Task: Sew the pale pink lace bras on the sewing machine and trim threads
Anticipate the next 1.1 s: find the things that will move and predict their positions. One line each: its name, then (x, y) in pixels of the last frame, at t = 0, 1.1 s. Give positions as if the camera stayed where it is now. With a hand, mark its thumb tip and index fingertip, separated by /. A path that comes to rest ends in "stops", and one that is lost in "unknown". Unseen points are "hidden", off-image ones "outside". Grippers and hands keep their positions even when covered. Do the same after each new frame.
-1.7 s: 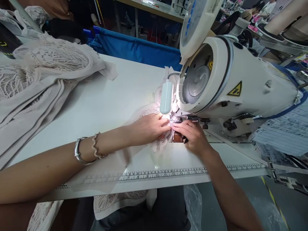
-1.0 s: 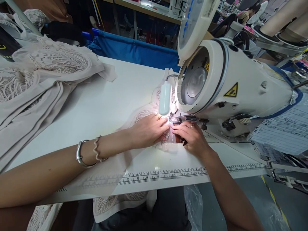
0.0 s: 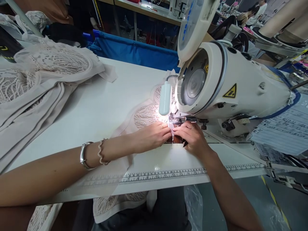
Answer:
pale pink lace bra: (153, 111) (148, 99)
left hand: (166, 134)/(170, 137) (158, 118)/(163, 122)
right hand: (177, 133)/(173, 136) (188, 133)/(175, 134)

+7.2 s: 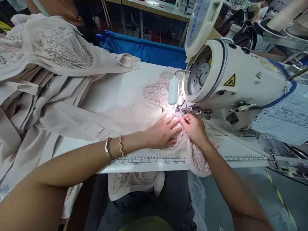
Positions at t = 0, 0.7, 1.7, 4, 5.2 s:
pale pink lace bra: (182, 141) (179, 142) (178, 143) (176, 138) (178, 130)
thread snips with black blades: (186, 120) (183, 125) (178, 128) (186, 146) (187, 130)
left hand: (177, 139)/(181, 130) (176, 134)/(176, 122) (176, 133)/(175, 121) unknown
right hand: (181, 118)/(181, 120) (182, 123)/(180, 124) (181, 125)/(176, 118) (184, 136)/(186, 145) (191, 127)/(177, 121)

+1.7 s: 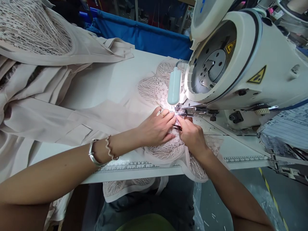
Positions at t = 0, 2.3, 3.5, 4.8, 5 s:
pale pink lace bra: (178, 145) (175, 140) (178, 131) (180, 128) (180, 128)
thread snips with black blades: (177, 127) (186, 148) (187, 129) (188, 128) (190, 129)
right hand: (181, 124)/(176, 116) (185, 137)/(186, 146) (191, 127)/(177, 119) (195, 129)/(178, 118) (195, 131)/(182, 119)

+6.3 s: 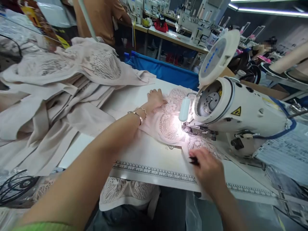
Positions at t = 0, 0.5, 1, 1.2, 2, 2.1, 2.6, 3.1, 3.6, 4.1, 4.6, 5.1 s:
pale pink lace bra: hidden hidden (138, 81) (138, 82) (122, 207) (125, 215) outside outside outside outside outside outside
thread snips with black blades: (194, 160) (148, 167) (157, 122) (159, 112) (154, 182) (157, 203) outside outside outside outside outside outside
right hand: (198, 155)/(190, 152) (154, 165)/(141, 164) (161, 109)/(154, 123) (163, 102)/(160, 108) (147, 178)/(146, 187) (146, 199)/(150, 212) outside outside outside outside outside outside

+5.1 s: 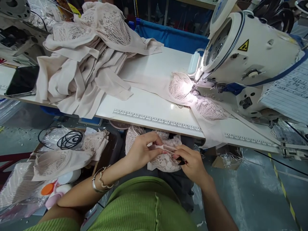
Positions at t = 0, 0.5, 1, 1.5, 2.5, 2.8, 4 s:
pale pink lace bra: (165, 158) (163, 152) (164, 154) (165, 148) (167, 159) (170, 152) (171, 154)
thread snips with black blades: (181, 161) (190, 161) (194, 164) (200, 155) (183, 156) (193, 154) (192, 152)
left hand: (166, 149)/(162, 150) (159, 145)/(153, 144) (153, 144)/(150, 142) (153, 140)/(149, 140) (174, 158)/(171, 157) (171, 149)/(167, 154) (178, 147)/(176, 151)
right hand: (178, 155)/(172, 159) (183, 157)/(179, 160) (183, 160)/(185, 168) (190, 148)/(191, 154) (174, 153)/(176, 157) (178, 152)/(182, 149) (180, 145)/(182, 147)

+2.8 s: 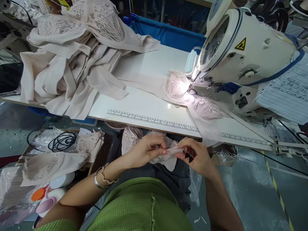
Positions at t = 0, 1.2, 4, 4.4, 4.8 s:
pale pink lace bra: (166, 154) (168, 156) (152, 142) stops
thread snips with black blades: (190, 155) (188, 153) (205, 101) (199, 103) (197, 104)
left hand: (168, 150)/(163, 155) (174, 148)/(173, 152) (178, 104)/(179, 106) (181, 100)/(180, 104) (181, 94)/(184, 98)
right hand: (175, 153)/(178, 150) (177, 146)/(179, 148) (203, 99)/(204, 96) (202, 101)/(196, 98) (199, 103)/(188, 96)

